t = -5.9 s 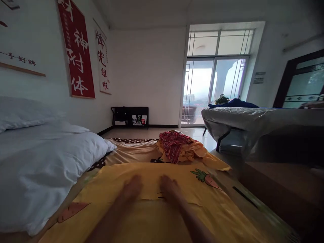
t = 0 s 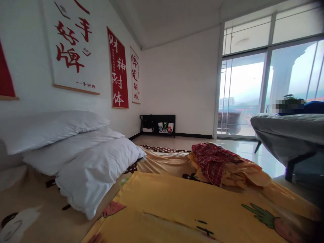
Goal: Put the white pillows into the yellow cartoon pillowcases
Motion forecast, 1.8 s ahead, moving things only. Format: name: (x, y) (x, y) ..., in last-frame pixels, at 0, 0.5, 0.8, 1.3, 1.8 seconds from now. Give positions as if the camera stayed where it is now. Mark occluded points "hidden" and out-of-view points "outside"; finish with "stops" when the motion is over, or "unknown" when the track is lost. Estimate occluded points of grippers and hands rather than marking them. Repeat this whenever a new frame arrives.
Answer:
yellow cartoon pillowcase with carrot prints: (180, 217) outside outside (186, 239) (185, 236)

